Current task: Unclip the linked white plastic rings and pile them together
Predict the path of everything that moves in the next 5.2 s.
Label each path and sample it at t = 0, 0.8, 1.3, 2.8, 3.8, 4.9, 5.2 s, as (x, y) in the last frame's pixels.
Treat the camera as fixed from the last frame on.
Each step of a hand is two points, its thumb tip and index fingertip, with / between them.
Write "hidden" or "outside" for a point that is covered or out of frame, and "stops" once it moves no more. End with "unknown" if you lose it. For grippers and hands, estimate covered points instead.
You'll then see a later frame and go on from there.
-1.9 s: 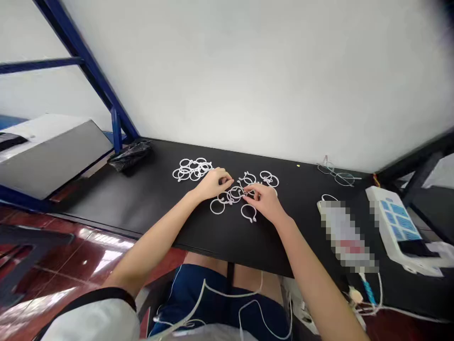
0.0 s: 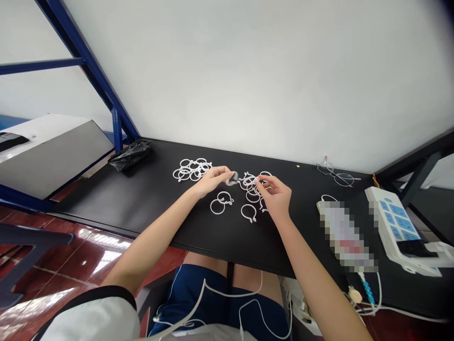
white plastic ring: (248, 182) (250, 181) (251, 181) (244, 185) (237, 186) (234, 181) (222, 173)
white plastic ring: (232, 179) (235, 194) (240, 197) stops
left hand: (234, 172)/(229, 181) (239, 186)/(238, 189) (225, 196)/(233, 192) (242, 192)/(242, 179) (242, 196)/(243, 182) (238, 186)/(239, 176) (227, 174)/(228, 169)
right hand: (257, 181)/(258, 178) (258, 179)/(260, 177) (259, 179)/(260, 177) (250, 185)/(252, 180) (248, 188)/(248, 189) (251, 184)/(252, 185) (252, 182)/(252, 186)

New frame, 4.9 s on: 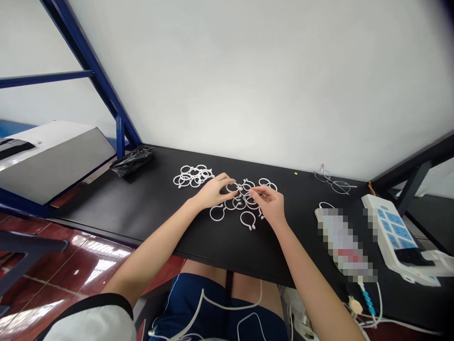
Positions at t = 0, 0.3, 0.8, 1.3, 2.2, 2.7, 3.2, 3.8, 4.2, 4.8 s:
white plastic ring: (233, 188) (221, 180) (204, 173) (202, 172) hidden hidden hidden hidden hidden hidden
white plastic ring: (231, 203) (231, 203) (231, 203) (231, 203) (231, 203) (230, 203) (230, 202) (237, 192) stops
left hand: (237, 193)/(238, 183) (226, 181)/(227, 176) (210, 174)/(205, 170) (199, 172)/(194, 170) (231, 192)/(235, 192) (229, 196)/(237, 195) (229, 196)/(237, 196) (239, 193)/(238, 193) (243, 200)/(243, 192) (242, 202)/(241, 189)
right hand: (250, 191)/(251, 192) (251, 189)/(251, 192) (250, 190)/(250, 193) (250, 190)/(249, 194) (244, 196)/(245, 195) (238, 207)/(235, 202) (239, 204)/(235, 202) (246, 195)/(245, 193) stops

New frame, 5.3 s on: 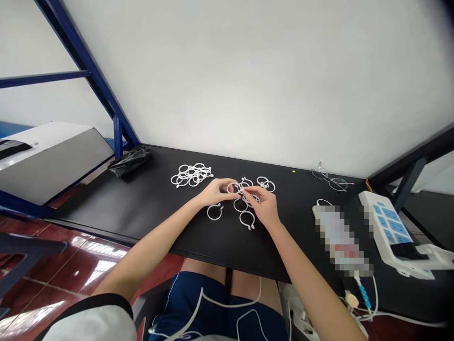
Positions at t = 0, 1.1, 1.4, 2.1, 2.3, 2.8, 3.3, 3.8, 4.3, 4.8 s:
white plastic ring: (233, 189) (236, 185) (235, 186) (235, 186) (234, 186) (236, 185) (235, 183) (227, 174) (210, 173) (204, 173)
left hand: (240, 198)/(239, 186) (237, 196)/(240, 182) (237, 196)/(239, 181) (237, 197)/(238, 183) (236, 197)/(239, 183) (237, 195)/(238, 181) (236, 194)/(238, 180) (230, 180)/(227, 170) (213, 177)/(211, 168) (208, 177)/(205, 170)

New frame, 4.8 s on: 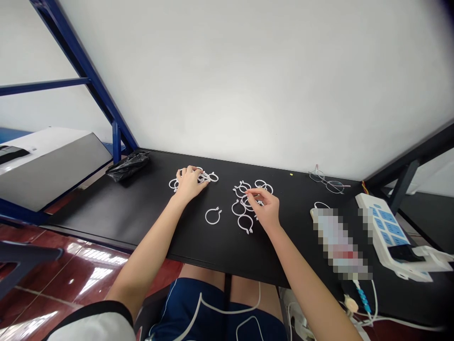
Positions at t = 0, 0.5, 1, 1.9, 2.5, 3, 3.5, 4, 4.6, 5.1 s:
white plastic ring: (212, 216) (212, 216) (212, 216) (228, 203) (233, 205) (235, 202) (236, 195) stops
left hand: (206, 181)/(203, 174) (217, 184)/(217, 179) (218, 183)/(218, 182) (229, 200)/(231, 190) (235, 200)/(235, 190) (235, 197)/(235, 190) (237, 204)/(238, 189) stops
right hand: (249, 194)/(246, 193) (250, 193)/(247, 193) (250, 193)/(247, 193) (247, 195)/(244, 195) (236, 202)/(235, 199) (237, 199)/(237, 200) (244, 194)/(245, 193) (245, 195)/(241, 195) stops

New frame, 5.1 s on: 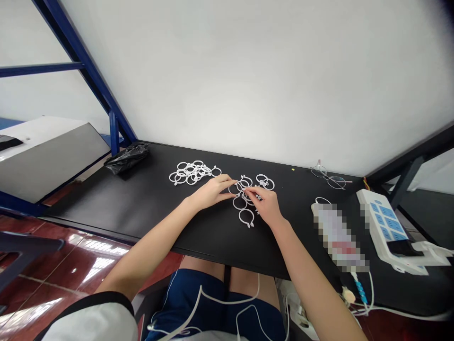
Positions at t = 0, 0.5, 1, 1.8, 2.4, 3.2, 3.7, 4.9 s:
white plastic ring: (235, 188) (234, 187) (234, 187) (234, 187) (234, 188) (232, 189) (216, 173) (207, 174)
left hand: (235, 196)/(240, 183) (235, 196)/(240, 183) (235, 195)/(239, 182) (235, 192)/(239, 180) (235, 194)/(240, 181) (237, 195)/(240, 184) (222, 177)/(219, 170) (211, 179)/(210, 170)

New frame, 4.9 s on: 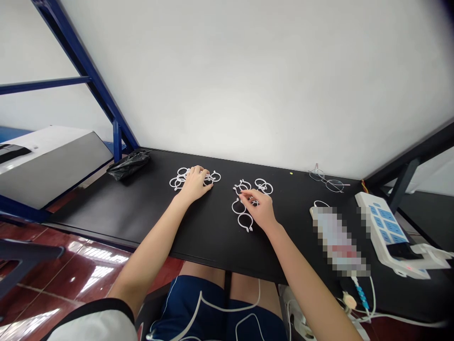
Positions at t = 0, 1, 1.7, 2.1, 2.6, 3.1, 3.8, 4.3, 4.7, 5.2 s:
white plastic ring: (238, 207) (238, 207) (238, 207) (238, 206) (239, 204) (238, 198) (231, 193) (234, 189) stops
left hand: (211, 184)/(209, 175) (223, 184)/(223, 180) (234, 199)/(233, 195) (234, 199)/(234, 195) (235, 199)/(234, 196) (238, 199)/(234, 199) (231, 186)/(225, 195) (238, 198)/(238, 182) stops

